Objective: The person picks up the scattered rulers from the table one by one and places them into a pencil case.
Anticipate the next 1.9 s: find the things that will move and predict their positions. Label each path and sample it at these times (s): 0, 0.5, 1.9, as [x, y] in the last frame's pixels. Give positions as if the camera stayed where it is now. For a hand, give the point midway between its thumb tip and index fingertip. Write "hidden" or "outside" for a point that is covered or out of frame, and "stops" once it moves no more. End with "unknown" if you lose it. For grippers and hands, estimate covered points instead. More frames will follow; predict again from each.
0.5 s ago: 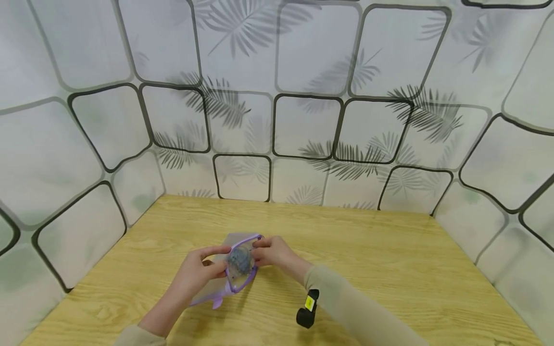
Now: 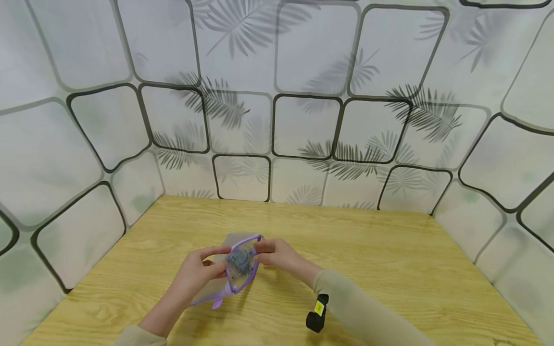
translucent mesh pencil case with purple zipper: [229, 270] [233, 271] [241, 278]
left hand: [229, 256] [232, 260] [255, 284]
right hand: [254, 251] [264, 241] [287, 246]

